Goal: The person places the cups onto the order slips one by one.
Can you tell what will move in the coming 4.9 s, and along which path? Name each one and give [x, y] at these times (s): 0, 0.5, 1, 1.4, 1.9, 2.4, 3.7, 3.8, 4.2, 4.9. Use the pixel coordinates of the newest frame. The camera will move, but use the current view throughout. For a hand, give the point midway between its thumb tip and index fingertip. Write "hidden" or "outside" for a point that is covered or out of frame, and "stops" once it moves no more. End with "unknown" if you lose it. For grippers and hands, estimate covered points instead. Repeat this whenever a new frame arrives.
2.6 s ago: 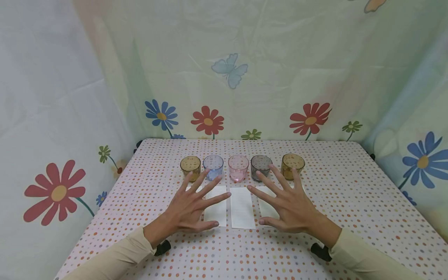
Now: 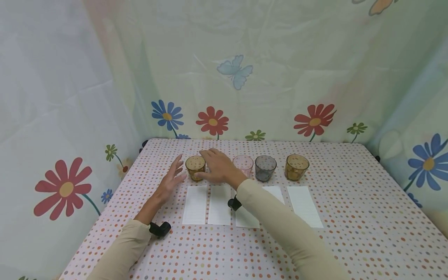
amber cup: [196, 168] [196, 168] [195, 168] [195, 168] [193, 173] [194, 181] [193, 193] stops
right hand: [207, 163] [205, 163] [205, 164] [205, 165] [201, 169] [202, 177] [205, 186] [207, 182] [214, 163] [224, 160]

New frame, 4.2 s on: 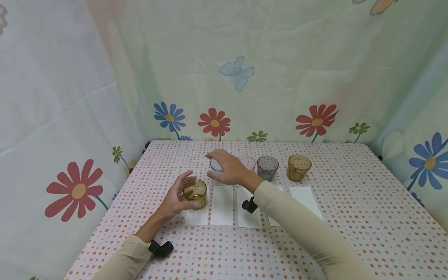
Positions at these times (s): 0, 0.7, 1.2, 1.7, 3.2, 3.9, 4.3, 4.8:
blue cup: [216, 166] [216, 166] [217, 169] [220, 171] [221, 192] stops
right hand: [217, 164] [226, 161] [226, 162] [226, 166] [228, 188] [227, 182] [239, 165] [248, 160]

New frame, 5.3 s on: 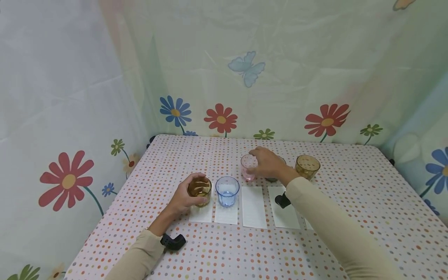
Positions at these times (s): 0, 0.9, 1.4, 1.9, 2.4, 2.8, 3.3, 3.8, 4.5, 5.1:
pink cup: [250, 167] [250, 173] [252, 184] [253, 193] stops
right hand: [258, 162] [259, 168] [260, 180] [261, 188] [263, 192] [259, 189] [265, 172] [271, 161] [277, 160] [281, 162]

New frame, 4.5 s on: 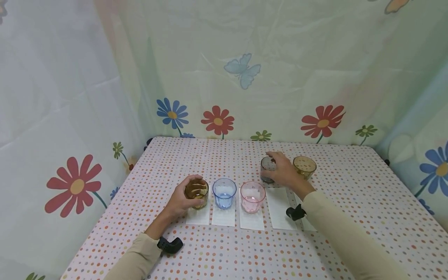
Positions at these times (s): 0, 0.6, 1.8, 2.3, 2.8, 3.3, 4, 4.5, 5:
gray cup: [269, 170] [273, 171] [281, 192] [282, 196] stops
amber cup: [305, 167] [305, 167] [305, 167] [305, 167] [305, 167] [305, 167] [301, 168] [301, 168] [309, 177]
right hand: [274, 162] [278, 163] [285, 187] [285, 189] [290, 175] [298, 163] [309, 159] [311, 161] [317, 166]

